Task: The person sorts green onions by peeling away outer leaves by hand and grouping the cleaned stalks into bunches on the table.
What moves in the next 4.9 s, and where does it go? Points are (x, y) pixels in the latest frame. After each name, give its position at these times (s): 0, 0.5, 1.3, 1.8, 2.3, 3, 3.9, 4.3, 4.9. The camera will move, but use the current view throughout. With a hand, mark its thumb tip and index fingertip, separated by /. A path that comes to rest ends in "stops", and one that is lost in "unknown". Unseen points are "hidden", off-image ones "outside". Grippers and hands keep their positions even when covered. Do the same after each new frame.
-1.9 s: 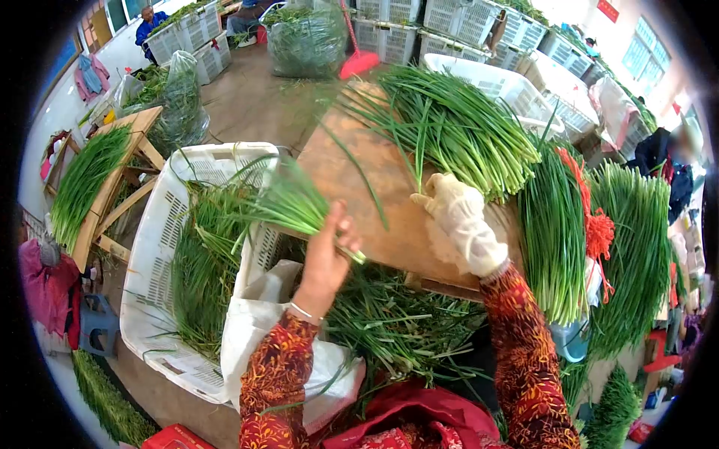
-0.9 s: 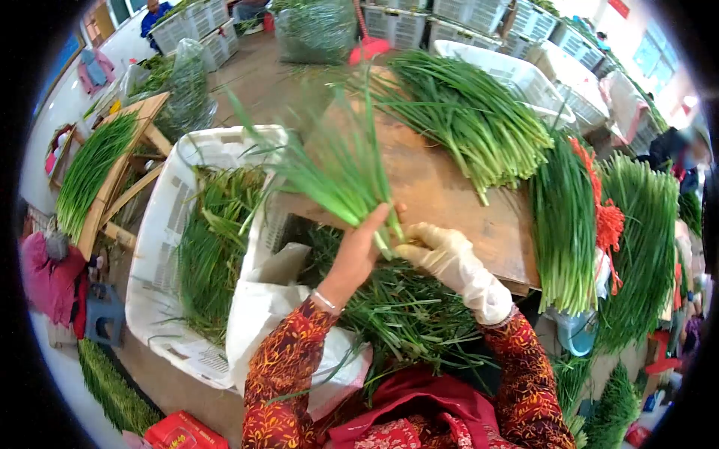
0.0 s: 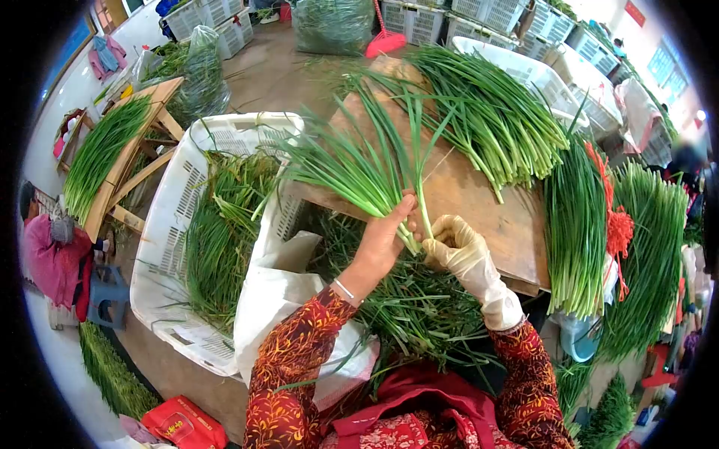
bunch of green onions: (362, 174) (365, 175) (379, 172) (372, 173) (334, 167) (354, 173) (376, 173) (400, 174) (342, 162)
left hand: (406, 201)/(410, 195) (414, 212)/(411, 205) (418, 223)/(417, 227) (415, 218)/(413, 220) (370, 184)/(380, 187) (402, 199)/(408, 196) (414, 212)/(425, 208) (418, 223)/(424, 216) (363, 177)/(378, 182)
right hand: (426, 246)/(432, 242) (443, 182)/(439, 187) (430, 261)/(442, 255) (437, 205)/(435, 207) (469, 328)/(460, 328) (470, 191)/(478, 192) (444, 211)/(440, 216) (434, 203)/(440, 201) (422, 327)/(418, 309)

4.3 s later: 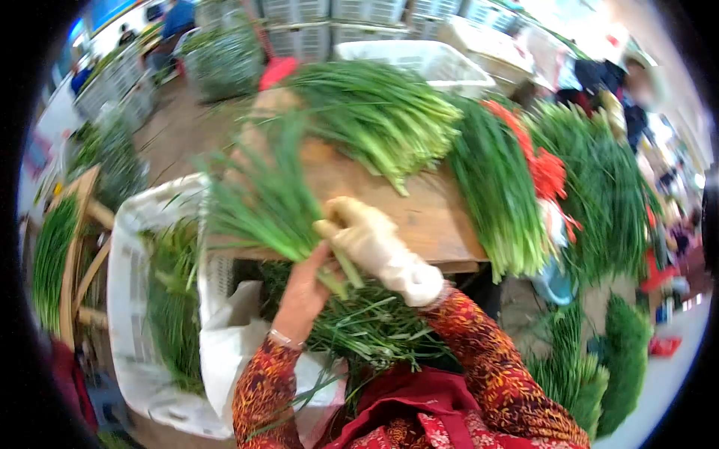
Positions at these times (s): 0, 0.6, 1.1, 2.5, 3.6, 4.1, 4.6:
bunch of green onions: (275, 211) (222, 221) (240, 226) (234, 231) (220, 236) (214, 236) (230, 232)
left hand: (307, 250)/(315, 239) (244, 227)/(260, 226) (295, 229)/(303, 222) (299, 238)/(303, 230) (265, 232)/(270, 228) (276, 235)/(275, 225) (274, 235)/(284, 227)
right hand: (307, 228)/(315, 222) (355, 342)/(344, 326) (341, 202)/(347, 205) (326, 247)/(335, 238) (318, 259)/(310, 260) (309, 277)/(311, 285) (396, 329)/(401, 310)

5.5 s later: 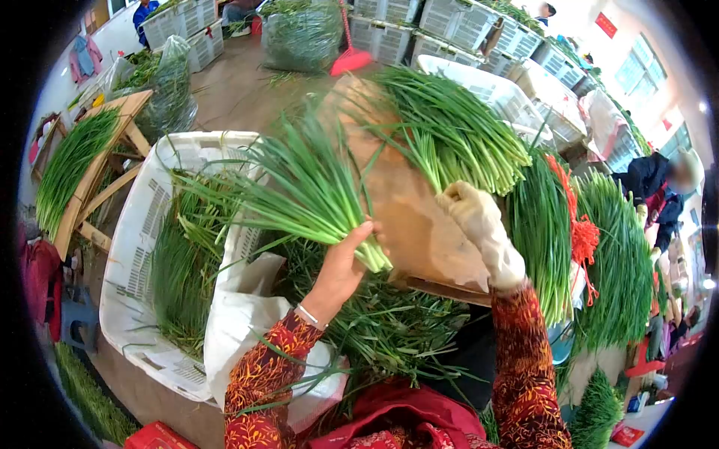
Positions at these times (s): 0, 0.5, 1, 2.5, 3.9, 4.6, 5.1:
bunch of green onions: (315, 196) (332, 194) (300, 190) (371, 216) (381, 242) (375, 249) (390, 265)
left hand: (373, 223)/(379, 218) (381, 229)/(380, 219) (350, 209)/(355, 192) (434, 260)/(436, 250) (449, 310)/(453, 297) (433, 281)/(441, 265) (460, 313)/(456, 291)
right hand: (436, 206)/(444, 207) (403, 241)/(405, 240) (449, 182)/(463, 179) (467, 305)/(463, 292) (437, 274)/(444, 262) (457, 362)/(456, 353) (479, 285)/(459, 276)

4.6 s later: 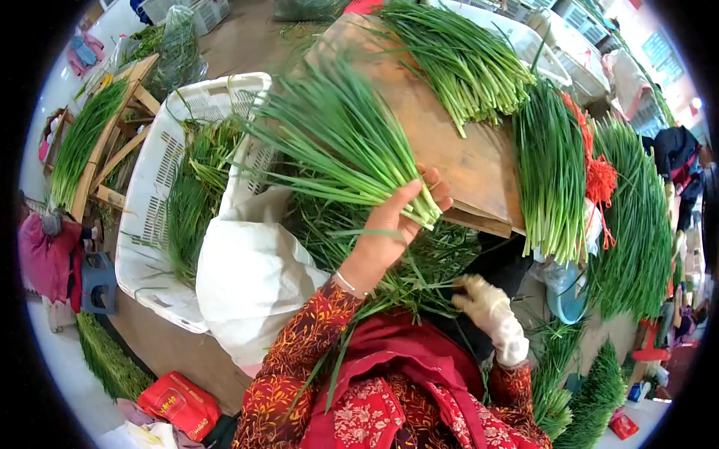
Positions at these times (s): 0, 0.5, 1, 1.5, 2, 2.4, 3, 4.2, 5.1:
bunch of green onions: (354, 152) (375, 174) (299, 111) (390, 122) (492, 152) (549, 195) (579, 178) (587, 178) (589, 154)
left hand: (417, 185)/(426, 170) (452, 230)/(449, 206) (419, 158)/(406, 110) (470, 203)/(466, 165) (544, 269)/(551, 235) (579, 261)/(575, 201) (602, 155)/(574, 119) (581, 220)/(600, 219) (575, 195)/(588, 184)
right hand: (456, 294)/(456, 284) (473, 199)/(452, 190) (428, 255)/(433, 241) (500, 197)/(509, 189) (507, 274)/(526, 223) (531, 308)/(528, 279) (563, 241)/(568, 239) (574, 248)/(582, 248) (588, 266)/(593, 250)

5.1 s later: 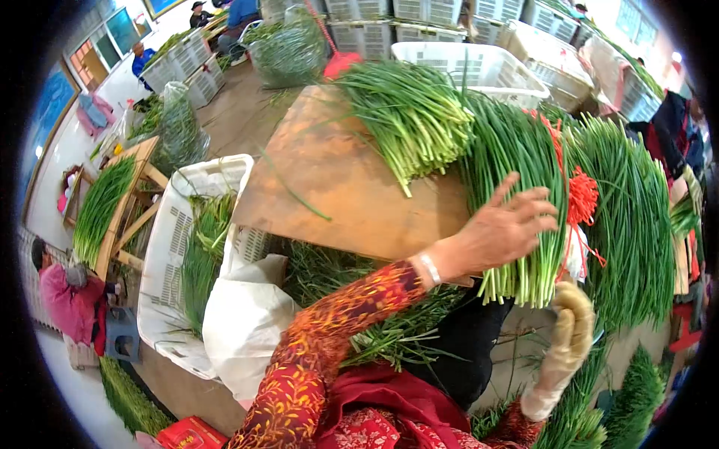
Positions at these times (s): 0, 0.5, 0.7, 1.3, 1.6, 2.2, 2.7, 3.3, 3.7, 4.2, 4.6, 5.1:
bunch of green onions: hidden (357, 157) (322, 170) (329, 175) (291, 181) (294, 179) (283, 165) (257, 183) (252, 189) (278, 187) (283, 185) (265, 188)
loose pile of green onions: (407, 114) (407, 114) (407, 114) (407, 114) (407, 114) (407, 114) (400, 107) (356, 131) (322, 139) stops
left hand: (524, 236)/(537, 220) (327, 213)/(336, 202) (321, 202)/(341, 196) (339, 213)/(349, 205) (288, 187)/(296, 185) (324, 195)/(336, 192) (307, 186)/(318, 186) (282, 184)/(292, 181) (269, 194)/(278, 194) (303, 203)/(315, 200) (314, 201)/(323, 198) (285, 197)/(297, 194)
right hand: (540, 313)/(544, 294) (376, 205)/(385, 207) (341, 230)/(340, 235) (344, 203)/(352, 197) (321, 259)/(323, 260) (348, 210)/(357, 207) (404, 95)/(435, 65) (345, 185)/(346, 163) (362, 198)/(367, 188) (357, 184)/(361, 184) (329, 212)/(335, 205) (314, 271)/(317, 276)

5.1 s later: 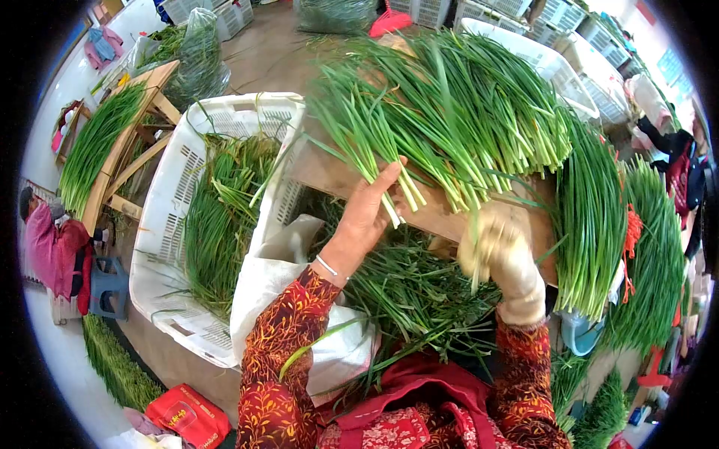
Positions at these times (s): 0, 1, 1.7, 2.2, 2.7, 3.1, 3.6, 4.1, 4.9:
bunch of green onions: (362, 146) (371, 152) (372, 140) (365, 146) (372, 152) (384, 160) (330, 146) (377, 157) (365, 146)
left hand: (396, 165)/(403, 162) (412, 179)/(425, 183) (399, 167)/(394, 182) (389, 166)/(398, 180) (413, 187)/(417, 193) (419, 202)/(418, 206) (381, 167)/(391, 171) (425, 198)/(420, 202) (404, 180)/(407, 177)
right hand: (461, 278)/(447, 279) (448, 214)/(435, 235) (412, 314)/(413, 302) (426, 224)/(436, 228) (422, 220)/(430, 219) (437, 210)/(439, 203) (459, 202)/(471, 199) (438, 210)/(438, 212) (426, 208)/(418, 218)

